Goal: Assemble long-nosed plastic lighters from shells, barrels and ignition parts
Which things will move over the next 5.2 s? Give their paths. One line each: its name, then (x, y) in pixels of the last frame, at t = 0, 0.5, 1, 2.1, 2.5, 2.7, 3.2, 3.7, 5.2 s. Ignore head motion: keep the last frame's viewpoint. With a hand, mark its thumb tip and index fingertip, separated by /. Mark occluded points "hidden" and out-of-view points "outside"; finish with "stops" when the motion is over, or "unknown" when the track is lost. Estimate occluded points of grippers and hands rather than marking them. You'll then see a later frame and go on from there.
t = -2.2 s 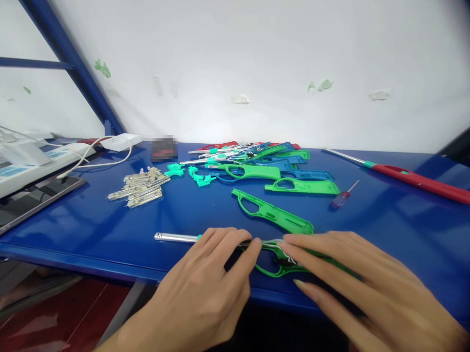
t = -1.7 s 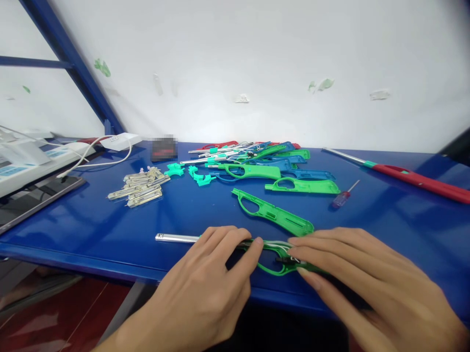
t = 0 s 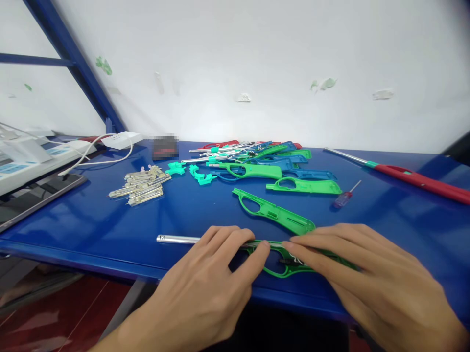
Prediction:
left hand: (234, 261)/(269, 247) (234, 260)/(269, 248) (236, 258)/(268, 253) (263, 265)/(270, 256) (263, 268)/(269, 257) (263, 268)/(269, 257) (263, 268)/(270, 254) (265, 266)/(273, 252) (200, 179)/(197, 183)
right hand: (319, 258)/(282, 249) (322, 267)/(286, 251) (327, 258)/(290, 253) (327, 254)/(294, 256) (328, 254)/(293, 254) (328, 254)/(294, 254) (325, 250)/(294, 255) (317, 250)/(297, 248) (330, 240)/(316, 227)

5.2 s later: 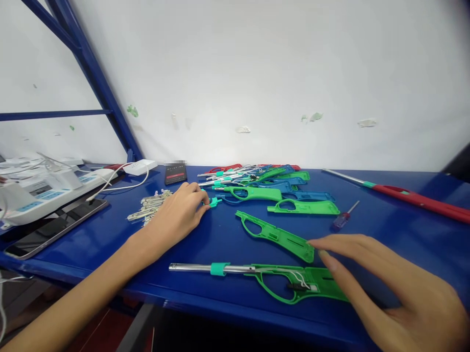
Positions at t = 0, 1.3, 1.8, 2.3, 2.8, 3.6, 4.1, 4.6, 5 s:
teal plastic trigger: (213, 202) (267, 253) (272, 265) (280, 279) stops
left hand: (208, 202)/(205, 205) (246, 261)/(281, 260) (264, 265)/(279, 257) (258, 273)/(281, 274) (245, 273)/(282, 272) (243, 274)/(282, 271) (250, 272)/(281, 271) stops
right hand: (327, 263)/(314, 249) (312, 290)/(305, 286) (317, 290)/(303, 285) (326, 289)/(304, 286) (326, 289)/(302, 285) (327, 303)/(292, 287) (333, 285)/(295, 292) (331, 282)/(297, 288) (320, 283)/(295, 287)

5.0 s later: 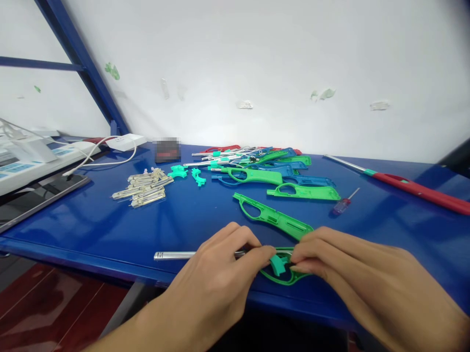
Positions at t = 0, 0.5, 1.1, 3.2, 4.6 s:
right hand: (318, 265)/(292, 268) (305, 261)/(293, 261) (307, 258)/(296, 262) unknown

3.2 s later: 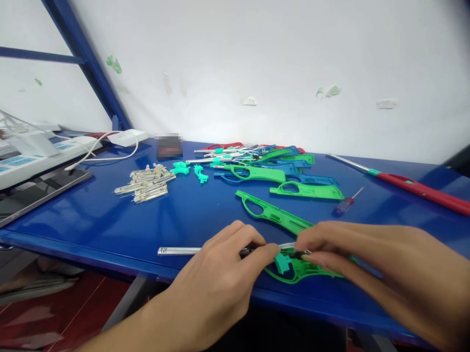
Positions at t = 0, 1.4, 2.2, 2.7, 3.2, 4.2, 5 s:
teal plastic trigger: (282, 261) (285, 257) (286, 259) (289, 259) stops
left hand: (248, 252)/(282, 250) (256, 248)/(285, 248) (253, 245)/(287, 255) (247, 248)/(291, 253) (269, 252)/(290, 250) (280, 249)/(279, 255) (265, 250)/(282, 255)

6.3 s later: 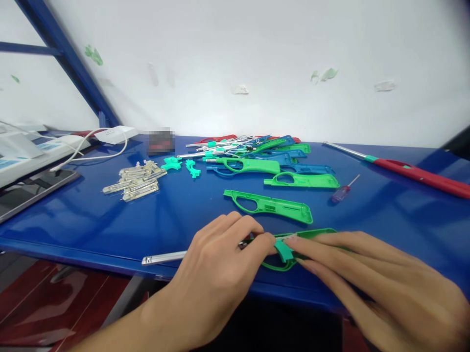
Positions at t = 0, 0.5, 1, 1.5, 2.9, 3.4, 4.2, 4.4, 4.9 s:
left hand: (255, 245)/(273, 248) (257, 245)/(273, 247) (257, 245)/(272, 250) (272, 262)/(271, 245) (226, 248)/(246, 258) (220, 259)/(247, 243) (258, 251)/(272, 241) (269, 260)/(273, 240) (273, 265)/(277, 240)
right hand: (323, 266)/(289, 248) (307, 263)/(289, 240) (289, 254)/(274, 237) (296, 257)/(275, 245) (295, 257)/(268, 251) (294, 264)/(267, 252) (292, 262)/(265, 245) (288, 260)/(270, 238) (311, 261)/(300, 238)

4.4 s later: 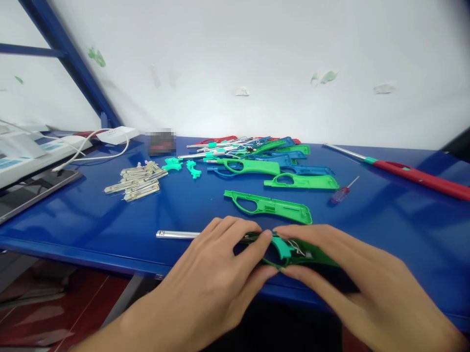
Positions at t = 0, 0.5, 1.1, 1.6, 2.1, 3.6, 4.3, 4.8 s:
green lighter shell with metal barrel: (275, 247) (277, 250) (276, 251) (275, 252) (276, 265) stops
teal plastic trigger: (281, 247) (283, 249) (285, 251) (285, 252) (288, 265) stops
left hand: (270, 260)/(273, 240) (273, 265)/(277, 240) (276, 269)/(287, 260) (275, 267)/(287, 262) (274, 276)/(288, 274) (276, 269)/(283, 269) (270, 273)/(281, 265) (268, 276)/(281, 266)
right hand: (288, 261)/(271, 238) (311, 261)/(300, 239) (310, 261)/(296, 250) (311, 264)/(301, 251) (314, 270)/(298, 260) (308, 288)/(283, 263) (308, 312)/(284, 266) (302, 309)/(281, 266)

